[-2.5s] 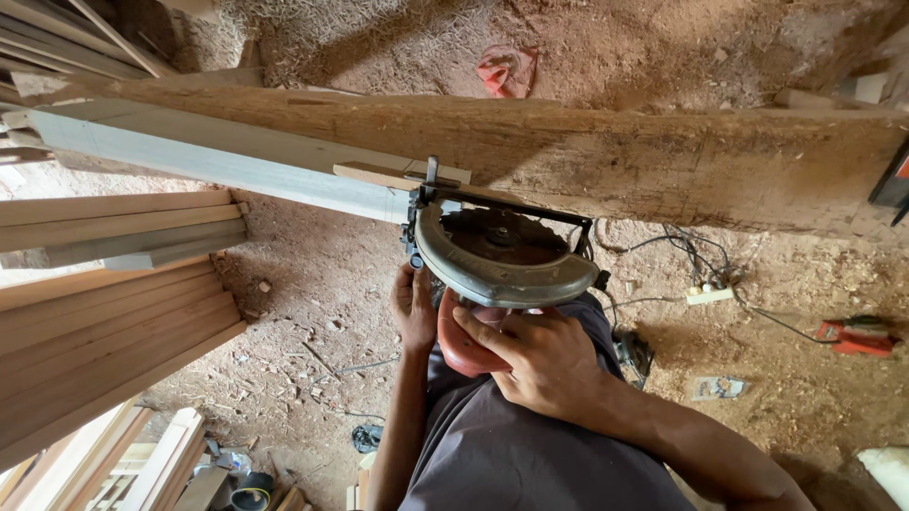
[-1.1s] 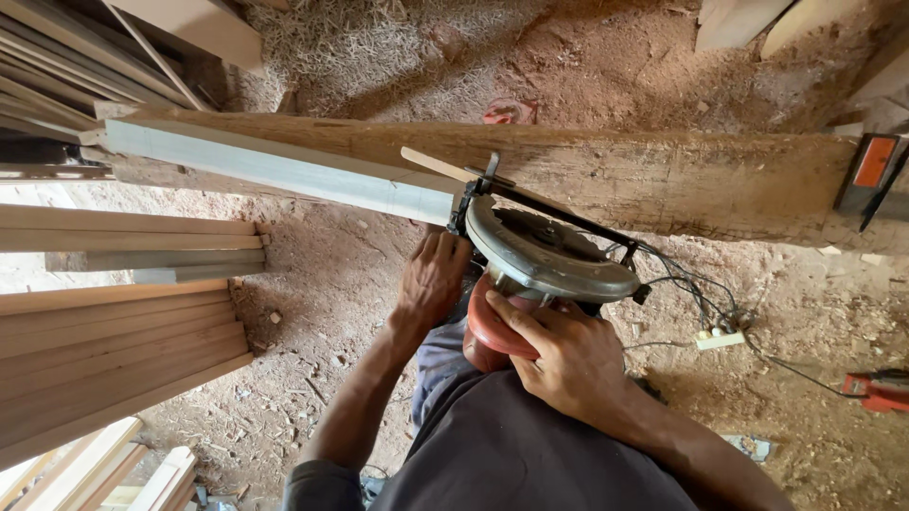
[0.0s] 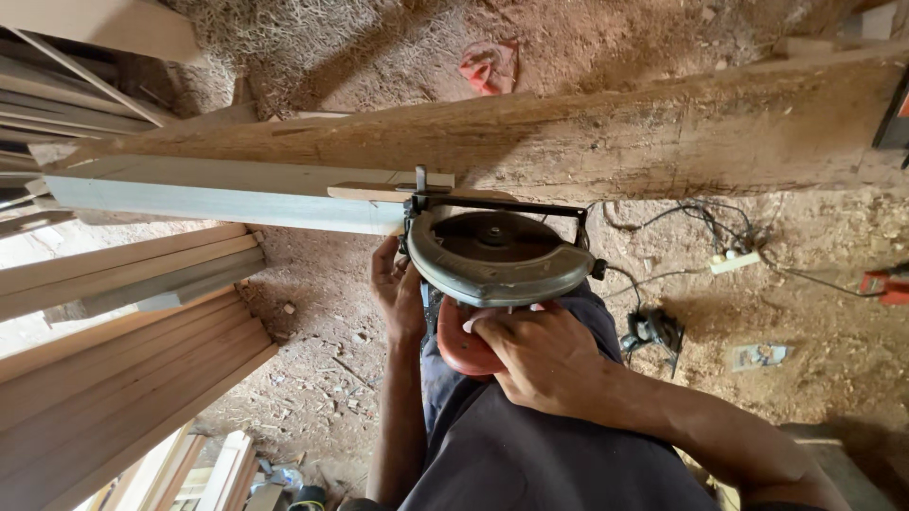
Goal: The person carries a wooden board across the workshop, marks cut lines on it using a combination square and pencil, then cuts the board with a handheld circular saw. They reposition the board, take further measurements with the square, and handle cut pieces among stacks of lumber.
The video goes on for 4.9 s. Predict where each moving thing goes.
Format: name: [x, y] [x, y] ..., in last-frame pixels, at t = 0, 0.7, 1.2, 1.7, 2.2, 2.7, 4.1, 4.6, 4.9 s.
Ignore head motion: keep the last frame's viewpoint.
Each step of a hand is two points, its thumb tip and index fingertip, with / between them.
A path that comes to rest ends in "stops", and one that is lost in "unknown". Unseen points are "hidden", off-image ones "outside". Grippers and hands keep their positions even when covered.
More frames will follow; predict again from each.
circular saw with red handle: [490, 270] [481, 269] [471, 268] [454, 264] [495, 264] [605, 240] [664, 142] [653, 146] [653, 146]
left hand: [418, 255]/[399, 233] [408, 257]/[399, 236] [399, 253]/[396, 241] [382, 253]/[377, 235] [421, 254]/[388, 233] [595, 264]/[628, 200] [658, 117]/[660, 51] [435, 223]/[428, 191] [417, 234]/[404, 194]
right hand: [501, 363]/[478, 330] [485, 357]/[462, 324] [480, 357]/[459, 320] [459, 355]/[442, 319] [500, 348]/[460, 306] [564, 298]/[556, 285] [689, 181]/[672, 134] outside outside

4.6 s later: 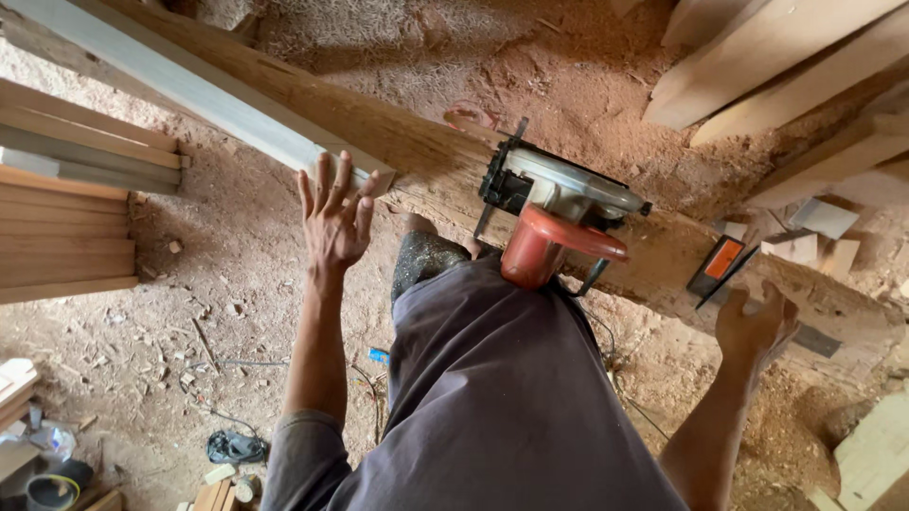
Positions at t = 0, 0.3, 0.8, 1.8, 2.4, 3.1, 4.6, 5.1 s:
steel try square with orange handle: [739, 298] [739, 298] [739, 298] [751, 298] [595, 174] [353, 267] stops
black pencil: [727, 277] [727, 277] [741, 260] hidden hidden [402, 168] [383, 164] [381, 165]
left hand: [364, 197]/[371, 170] [343, 195]/[349, 160] [321, 145]/[278, 112] [299, 141]/[274, 129] [458, 240]/[472, 214] [289, 285]/[311, 278] [297, 288]/[311, 283] [302, 290]/[316, 284]
right hand: [740, 285]/[761, 278] [731, 284]/[753, 299] [730, 259]/[731, 276] [708, 244]/[776, 246] [559, 193]/[598, 168] [396, 173]/[405, 162] [391, 181]/[389, 167] [388, 180]/[387, 168]

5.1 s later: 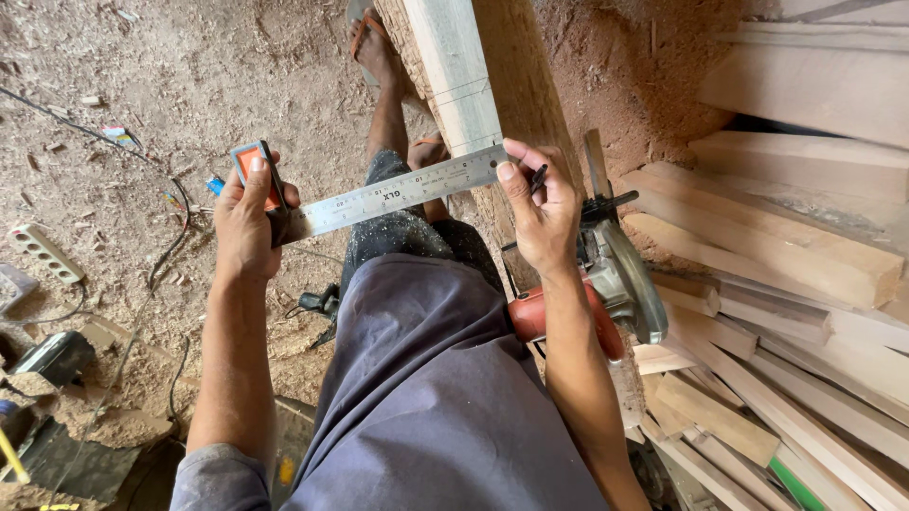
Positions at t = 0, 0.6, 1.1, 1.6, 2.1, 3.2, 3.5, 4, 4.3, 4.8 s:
circular saw with red handle: [599, 287] [599, 287] [599, 287] [599, 287] [599, 287] [593, 320] [577, 332] [568, 318] stops
steel try square with orange handle: [364, 203] [355, 189] [426, 253] [567, 360] [561, 347] [567, 357] stops
black pencil: [538, 179] [531, 175] [563, 328] [578, 404] [602, 386] [604, 410] stops
left hand: [255, 163]/[274, 161] [255, 154]/[271, 150] [416, 206]/[421, 208] [527, 297]/[538, 259] [482, 277]/[493, 235] [555, 256]/[563, 237] [537, 254]/[514, 230] [502, 229]/[496, 229] stops
right hand: [506, 170]/[508, 147] [501, 163]/[502, 138] [494, 301]/[524, 281] [577, 381]/[575, 397] [592, 388]/[609, 380] [564, 364]/[591, 334] [548, 385]/[578, 367] [550, 387]/[584, 366] [550, 386]/[585, 362] [546, 384]/[580, 357]

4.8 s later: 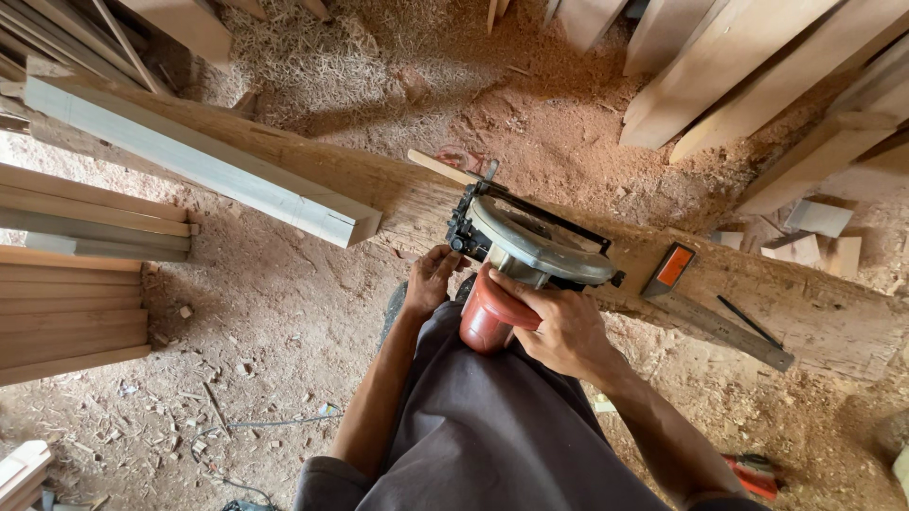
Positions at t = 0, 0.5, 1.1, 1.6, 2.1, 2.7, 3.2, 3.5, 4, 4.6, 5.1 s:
circular saw with red handle: [523, 261] [525, 266] [525, 266] [515, 268] [454, 271] [389, 285] [377, 282] [373, 279] [366, 278] [352, 269] [338, 261]
left hand: [456, 253]/[462, 261] [458, 255]/[464, 263] [467, 251]/[447, 257] [465, 260]/[452, 249] [394, 265]/[384, 245] [335, 264]/[324, 240] [323, 259]/[321, 241] [320, 256]/[319, 242] [313, 256]/[314, 241] [299, 250]/[300, 237] [289, 243]/[291, 231]
right hand: [512, 316]/[491, 272] [514, 321]/[493, 279] [510, 320]/[489, 280] [495, 324]/[472, 283] [433, 333]/[418, 285] [361, 353]/[350, 309] [352, 354]/[346, 318] [346, 353]/[339, 312] [341, 346]/[338, 309] [323, 339]/[320, 304] [307, 328]/[306, 295]

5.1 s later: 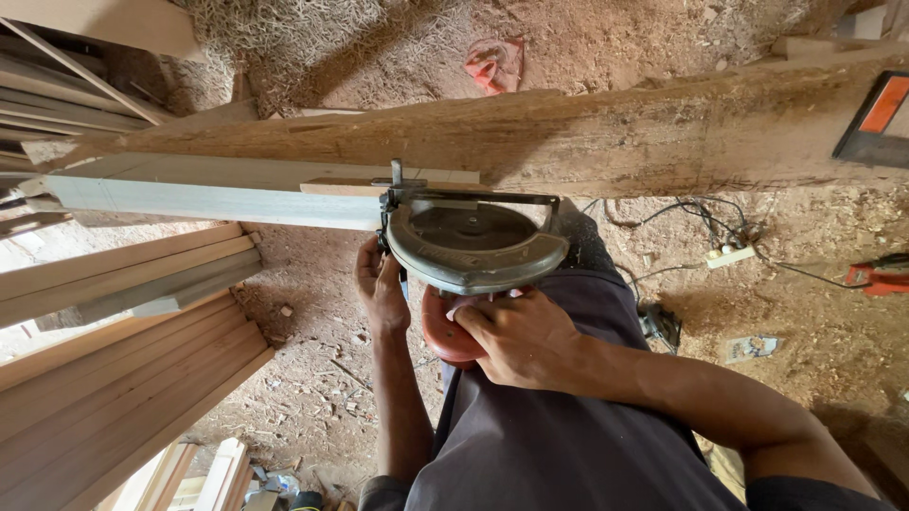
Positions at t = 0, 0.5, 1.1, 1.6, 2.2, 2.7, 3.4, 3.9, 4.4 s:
circular saw with red handle: [469, 260] [441, 258] [410, 255] [384, 252] [353, 246] [320, 241] [292, 241] [275, 239] [245, 233]
left hand: [394, 250]/[387, 233] [370, 248]/[364, 232] [343, 246]/[339, 231] [324, 244]/[317, 230] [297, 238]/[258, 218] [266, 235]/[258, 221] [238, 233]/[206, 215] [223, 234]/[212, 218] [196, 232]/[171, 209]
right hand: [477, 347]/[462, 315] [447, 343]/[434, 314] [408, 340]/[397, 311] [377, 338]/[369, 311] [343, 330]/[333, 301] [299, 334]/[304, 299] [263, 330]/[266, 298] [252, 318]/[242, 294] [218, 308]/[205, 288]

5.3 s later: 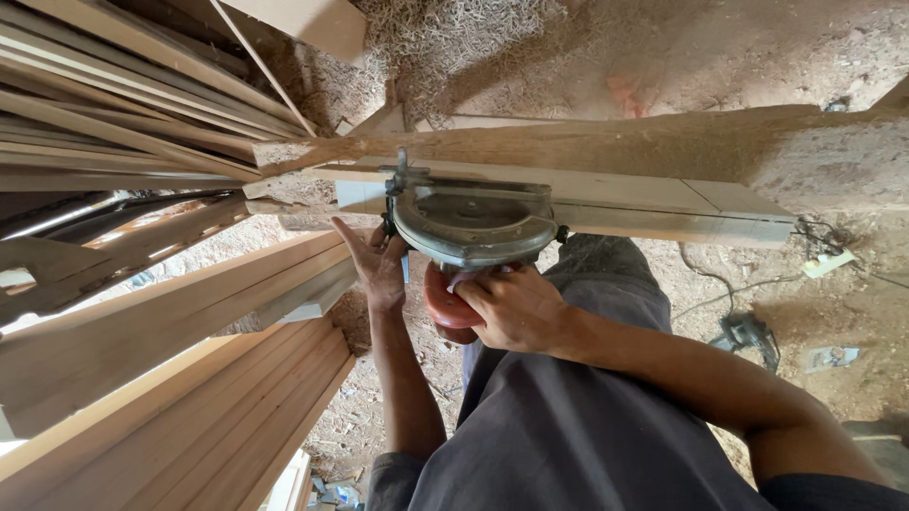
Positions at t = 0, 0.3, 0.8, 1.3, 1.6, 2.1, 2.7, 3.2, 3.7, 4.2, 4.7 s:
circular saw with red handle: [469, 237] [454, 234] [415, 234] [397, 233] [387, 232] [370, 230] [299, 222] [438, 261] [784, 260] outside outside
left hand: [400, 238]/[339, 220] [389, 232]/[340, 205] [356, 229]/[345, 204] [341, 227]/[332, 204] [331, 226]/[322, 204] [315, 225]/[307, 203] [249, 211]/[248, 196] [406, 298]/[362, 246] [796, 311]/[903, 249] outside outside
right hand: [469, 313]/[460, 292] [450, 311]/[446, 291] [400, 320]/[403, 289] [378, 317]/[381, 286] [365, 318]/[368, 285] [349, 318]/[352, 285] [283, 304]/[253, 264] [450, 331]/[413, 318] [776, 342]/[772, 330] outside outside

